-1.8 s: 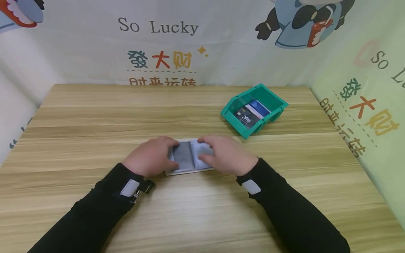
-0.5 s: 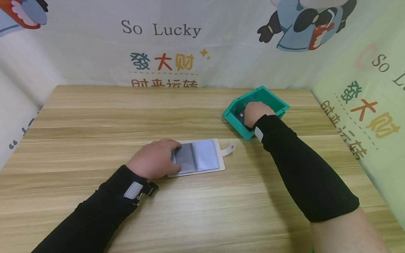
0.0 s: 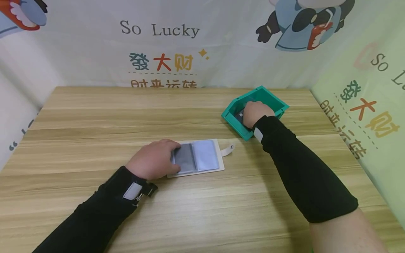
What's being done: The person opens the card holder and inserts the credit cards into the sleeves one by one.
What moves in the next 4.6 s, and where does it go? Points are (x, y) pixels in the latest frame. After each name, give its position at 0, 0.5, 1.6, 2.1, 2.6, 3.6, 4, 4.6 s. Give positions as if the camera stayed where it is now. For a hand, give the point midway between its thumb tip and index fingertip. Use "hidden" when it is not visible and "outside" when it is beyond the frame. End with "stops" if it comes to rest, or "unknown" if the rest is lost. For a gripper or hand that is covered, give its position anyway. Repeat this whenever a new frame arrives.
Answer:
black VIP card: (242, 116) (242, 115) (252, 108) (241, 110) (221, 126) (201, 150) (199, 153) (199, 155)
right hand: (240, 116) (240, 112) (247, 100) (239, 101) (220, 115) (198, 137) (198, 139) (199, 142)

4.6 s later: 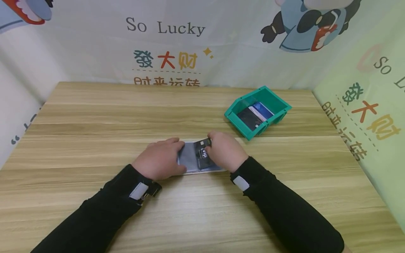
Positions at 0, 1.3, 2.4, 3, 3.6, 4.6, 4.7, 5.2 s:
black VIP card: (204, 153) (200, 150) (198, 153) (193, 155) (189, 155) stops
right hand: (202, 141) (198, 140) (197, 142) (194, 144) (192, 145) (187, 149) (188, 147) (223, 116)

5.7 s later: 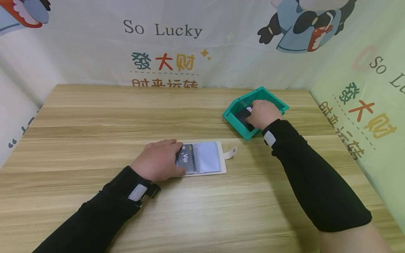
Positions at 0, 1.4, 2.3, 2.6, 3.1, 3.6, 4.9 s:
black credit card: (245, 118) (241, 116) (245, 113) (245, 109) (223, 120) (205, 134) (189, 149)
right hand: (242, 116) (241, 119) (241, 108) (241, 104) (222, 114) (204, 126) (207, 149)

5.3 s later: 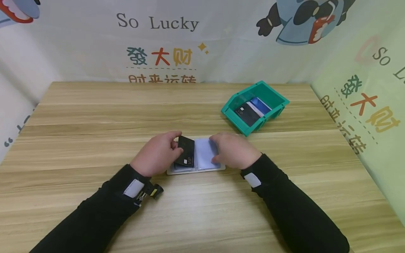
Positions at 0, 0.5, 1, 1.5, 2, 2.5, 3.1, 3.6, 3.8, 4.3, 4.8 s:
black credit card: (185, 151) (186, 152) (188, 153) (190, 152) (190, 151) (196, 152) (202, 152) (204, 152) stops
left hand: (179, 140) (181, 141) (183, 142) (184, 143) (185, 141) (190, 142) (193, 142) (195, 142) (196, 142) (196, 143) (186, 147)

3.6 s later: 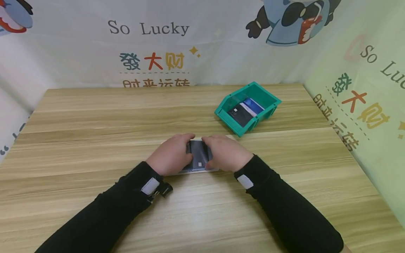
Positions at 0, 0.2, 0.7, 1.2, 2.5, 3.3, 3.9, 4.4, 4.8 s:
left hand: (189, 144) (189, 144) (189, 145) (180, 150) (180, 153) stops
right hand: (199, 151) (198, 150) (197, 152) (198, 150) (200, 153) (196, 149) (189, 141) (186, 142) (182, 143)

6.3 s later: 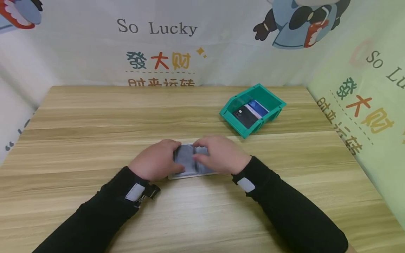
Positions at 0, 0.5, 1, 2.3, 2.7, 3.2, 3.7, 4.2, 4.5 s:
black credit card with chip: (246, 117) (241, 115) (239, 113) (240, 113) (241, 112) (246, 105) (217, 134) (206, 150) (204, 151)
right hand: (191, 149) (237, 114) (238, 118) (239, 110) (240, 110) (242, 103) (215, 124) (204, 138) (202, 140)

